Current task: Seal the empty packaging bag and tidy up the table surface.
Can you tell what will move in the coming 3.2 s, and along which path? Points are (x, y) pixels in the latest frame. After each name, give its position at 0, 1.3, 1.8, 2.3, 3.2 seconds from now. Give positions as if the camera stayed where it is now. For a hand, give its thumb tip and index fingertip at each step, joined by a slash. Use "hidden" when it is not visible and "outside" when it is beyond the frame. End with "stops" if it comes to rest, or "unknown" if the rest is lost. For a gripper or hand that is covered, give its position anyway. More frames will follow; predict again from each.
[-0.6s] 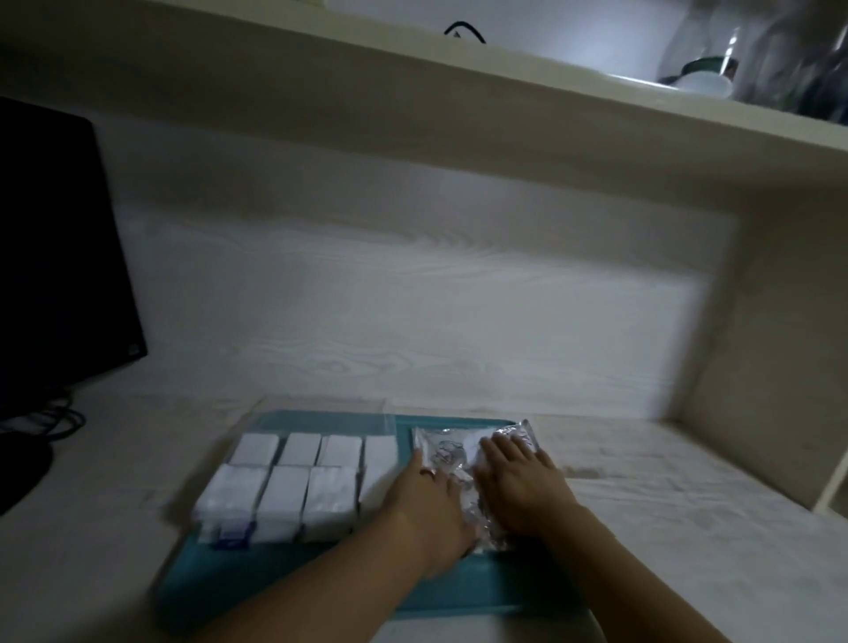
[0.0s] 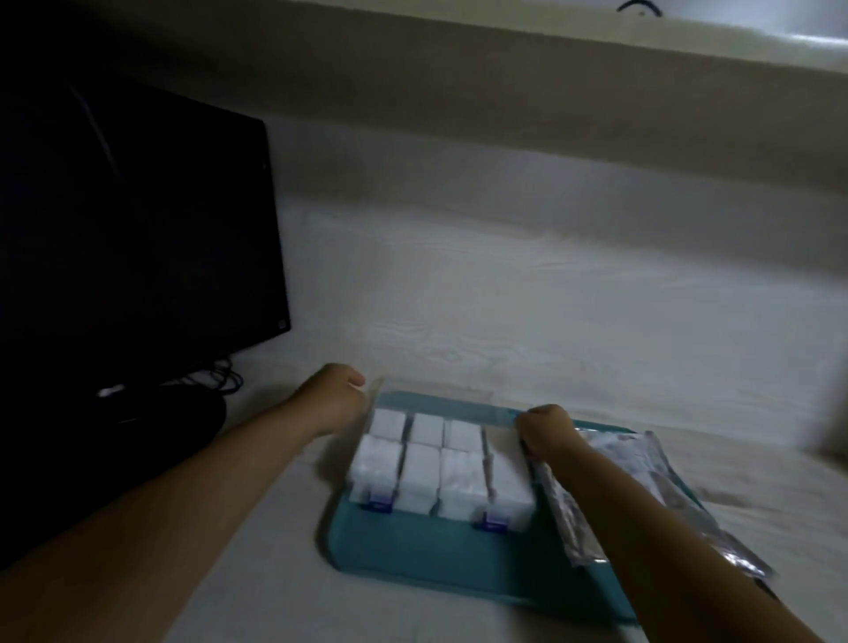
clear plastic compartment box with hinged lid: (441, 461) (447, 476) (446, 473) (451, 475) (465, 461)
left hand: (352, 401)/(363, 391) (399, 475)/(416, 453) (403, 501)/(416, 447) (411, 509)/(417, 470) (387, 472)/(410, 446)
right hand: (525, 428)/(520, 436) (549, 451)/(522, 440) (473, 531)/(485, 472) (486, 525)/(496, 482) (527, 495)/(517, 483)

